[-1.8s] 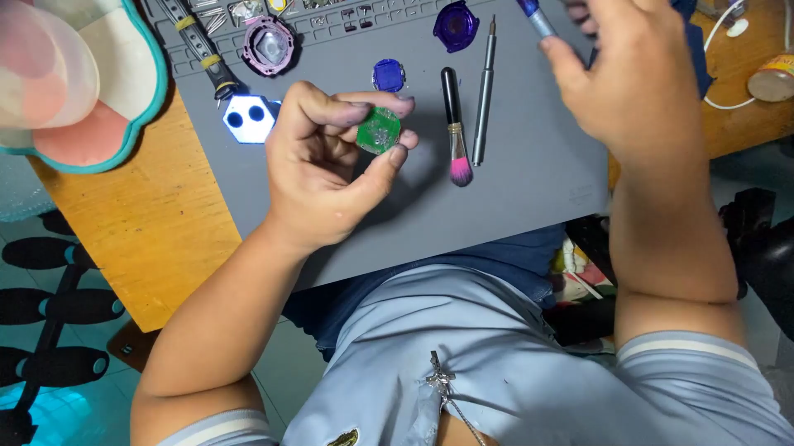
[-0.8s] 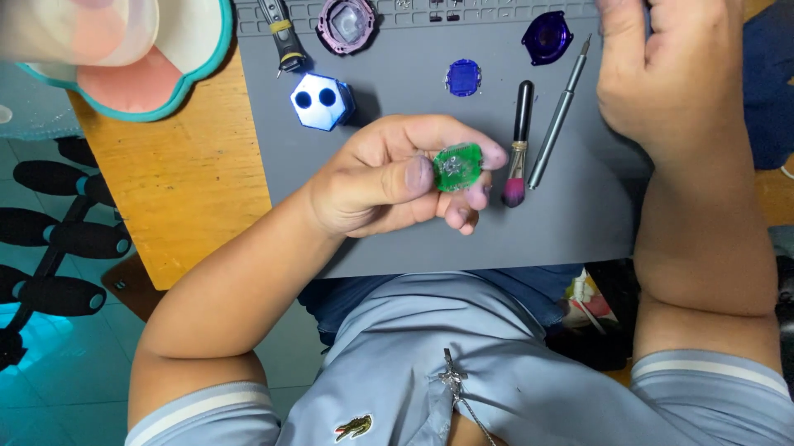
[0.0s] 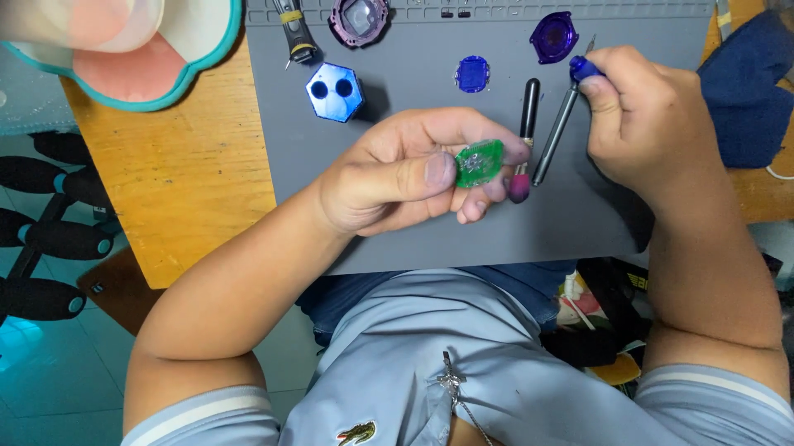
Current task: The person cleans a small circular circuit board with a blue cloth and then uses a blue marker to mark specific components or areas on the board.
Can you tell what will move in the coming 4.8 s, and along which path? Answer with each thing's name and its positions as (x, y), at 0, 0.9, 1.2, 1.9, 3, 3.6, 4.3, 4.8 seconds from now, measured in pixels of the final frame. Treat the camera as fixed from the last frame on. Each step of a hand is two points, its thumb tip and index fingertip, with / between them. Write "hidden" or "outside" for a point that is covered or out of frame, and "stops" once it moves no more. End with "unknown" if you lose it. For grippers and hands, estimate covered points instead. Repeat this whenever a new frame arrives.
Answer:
small round green circuit board: (479, 162) (491, 166) (493, 165) (492, 149) (513, 148) (515, 150) stops
blue and silver marker: hidden (640, 70) (664, 70) hidden (635, 227) stops
blue marker cap: (583, 69) (608, 43) (627, 37) (633, 28) stops
left hand: (444, 171)/(516, 151) (464, 176)/(521, 153) (466, 175)/(524, 151) (465, 167)/(523, 128) (488, 176)/(527, 121) (488, 177)/(527, 123) (492, 182)/(529, 125) (492, 183)/(530, 125)
right hand: (598, 77)/(586, 69) (575, 82)/(640, 36) (645, 85)/(681, 49) (766, 71)/(693, 78) (540, 202)/(570, 182) (532, 206)/(564, 185) (534, 206)/(568, 185) (536, 205)/(573, 185)

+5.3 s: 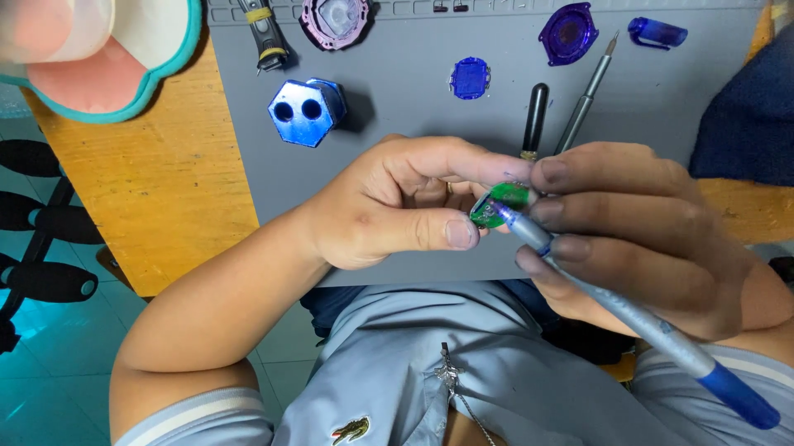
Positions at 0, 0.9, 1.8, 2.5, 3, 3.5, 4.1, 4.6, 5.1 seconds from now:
small round green circuit board: (500, 204) (486, 193) (489, 193) (492, 192) (490, 195) (490, 191) stops
blue and silver marker: (634, 313) (701, 277) (615, 306) (633, 292) (636, 298) (629, 290) (614, 304) (634, 287) (657, 281)
left hand: (470, 234)/(516, 173) (454, 205)/(520, 176) (460, 218)/(517, 163) (461, 218)/(515, 165) (461, 220)/(511, 165) (463, 216)/(515, 161) (465, 215)/(517, 161) (463, 209)/(517, 158) (467, 213)/(521, 155)
right hand: (526, 259)/(567, 247) (629, 272)/(638, 218) (535, 277)/(558, 255) (543, 259)/(568, 236) (545, 261)/(574, 238) (542, 251)/(572, 228) (526, 271)/(552, 249) (540, 254)/(572, 233) (559, 238)/(601, 220)

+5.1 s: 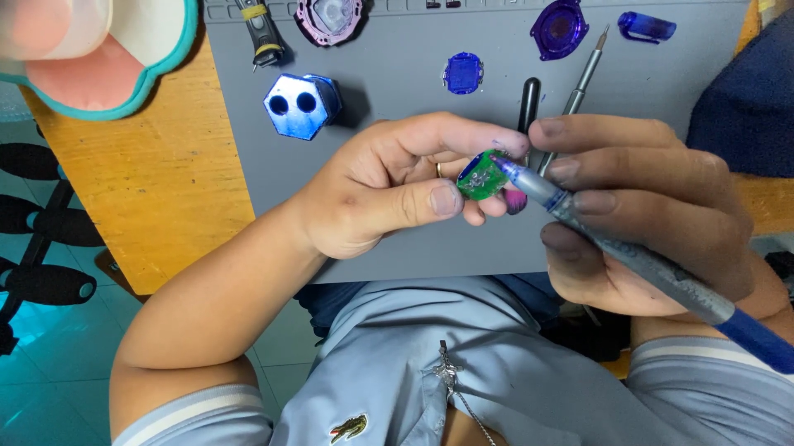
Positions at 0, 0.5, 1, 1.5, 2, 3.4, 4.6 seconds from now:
blue and silver marker: (645, 263) (644, 263) (637, 268) (637, 278) (648, 265) (633, 279) (613, 288)
right hand: (550, 225)/(590, 205) (545, 229)/(586, 205) (547, 235)/(582, 207) (544, 243)/(572, 219) (552, 233)/(589, 206) (539, 248)/(570, 221) (530, 256)/(553, 228)

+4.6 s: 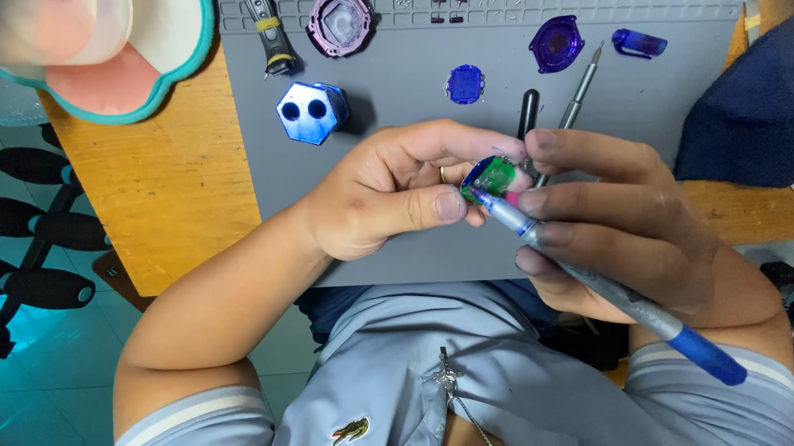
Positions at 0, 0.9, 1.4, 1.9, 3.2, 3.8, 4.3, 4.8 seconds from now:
small round green circuit board: (488, 180) (491, 179) (468, 190) (488, 208) (498, 173) (502, 186) stops
blue and silver marker: (608, 285) (639, 276) (609, 202) (578, 209) (602, 188) (745, 231) (706, 262) (699, 271)
left hand: (462, 204)/(510, 150) (465, 203)/(519, 150) (446, 173)/(501, 201) (463, 192)/(508, 201) (477, 200)/(490, 132) (481, 202)/(496, 151) stops
right hand: (530, 256)/(552, 228) (558, 237)/(581, 220) (496, 255)/(578, 192) (473, 233)/(548, 202) (493, 200)/(567, 173) (661, 226)/(656, 174) (588, 251)/(602, 203) (585, 255)/(590, 203)

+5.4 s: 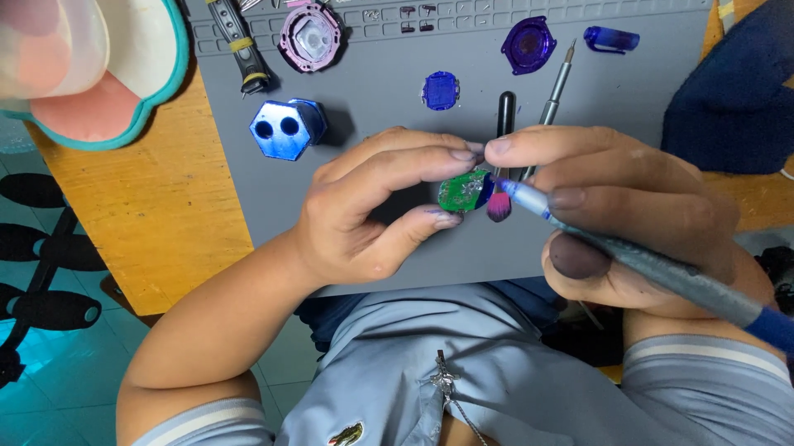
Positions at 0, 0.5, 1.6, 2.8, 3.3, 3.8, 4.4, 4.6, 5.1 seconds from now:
blue and silver marker: (655, 264) (660, 262) (648, 269) (653, 286) (653, 279) (644, 278) (640, 288) (641, 279) (635, 287)
right hand: (555, 248)/(556, 201) (554, 251)/(559, 203) (550, 254)/(552, 203) (547, 268)/(544, 215) (550, 258)/(550, 209) (541, 270)/(537, 214) (533, 279)/(529, 222) (541, 278)/(536, 215) (533, 283)/(527, 225)

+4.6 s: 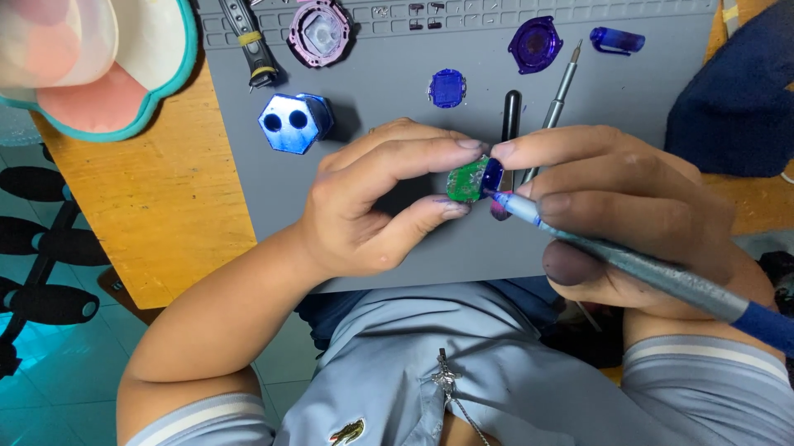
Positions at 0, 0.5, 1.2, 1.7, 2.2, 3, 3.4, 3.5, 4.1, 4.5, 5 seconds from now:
blue and silver marker: (650, 271) (644, 280) (679, 282) (673, 294) (679, 294) (684, 290) (682, 286) (680, 284) stops
left hand: (459, 199)/(465, 152) (458, 200)/(463, 152) (461, 201)/(467, 149) (463, 209)/(469, 158) (463, 216)/(469, 165) stops
right hand: (550, 272)/(546, 208) (541, 277)/(537, 218) (560, 269)/(553, 218) (563, 275)/(547, 227) (568, 271)/(561, 222) (567, 266)/(557, 216) (568, 264)/(563, 215) (566, 264)/(561, 213) (569, 255)/(571, 203) (565, 258)/(564, 206) (570, 257)/(569, 203)

